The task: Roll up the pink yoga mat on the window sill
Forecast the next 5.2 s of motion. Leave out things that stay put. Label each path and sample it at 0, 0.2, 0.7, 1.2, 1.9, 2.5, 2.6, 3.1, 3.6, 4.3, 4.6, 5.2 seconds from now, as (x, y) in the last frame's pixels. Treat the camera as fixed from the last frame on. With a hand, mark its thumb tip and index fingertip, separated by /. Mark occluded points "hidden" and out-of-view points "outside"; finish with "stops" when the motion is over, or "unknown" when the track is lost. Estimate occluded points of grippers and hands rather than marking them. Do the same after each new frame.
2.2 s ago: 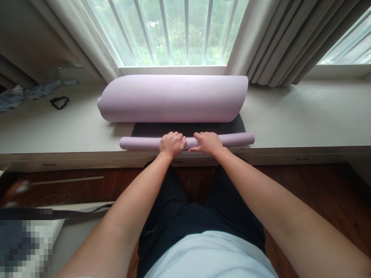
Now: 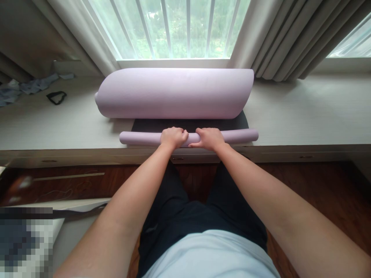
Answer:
right hand: (188, 145)/(199, 136) (190, 146)/(199, 137) (188, 145)/(199, 137) (190, 146)/(199, 138) (190, 147)/(200, 139) (188, 145)/(199, 138) (189, 146)/(199, 138) (188, 145)/(198, 137) (188, 140)/(197, 136) (188, 135)/(196, 134) (188, 139)/(197, 136) (189, 147)/(199, 138)

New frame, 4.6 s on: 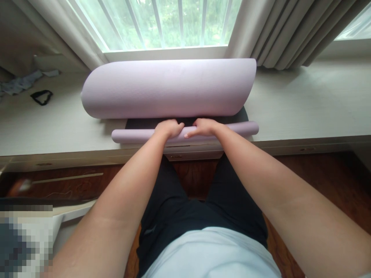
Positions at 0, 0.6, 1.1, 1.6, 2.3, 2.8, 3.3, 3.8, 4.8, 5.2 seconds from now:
left hand: (182, 124)/(176, 129) (181, 133)/(176, 137) (181, 138)/(177, 140) (181, 138)/(177, 139) (181, 134)/(177, 138) stops
right hand: (184, 137)/(194, 133) (186, 146)/(197, 136) stops

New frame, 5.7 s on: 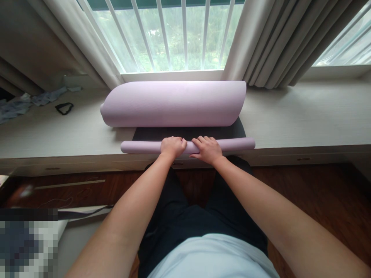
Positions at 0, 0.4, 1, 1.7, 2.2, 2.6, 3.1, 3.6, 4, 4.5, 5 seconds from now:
right hand: (190, 156)/(194, 142) (190, 152)/(195, 142) (189, 153)/(195, 143) (188, 151)/(195, 142) (189, 152)/(195, 142) (189, 151)/(196, 141) (190, 145)/(197, 141) (193, 138)/(198, 140) stops

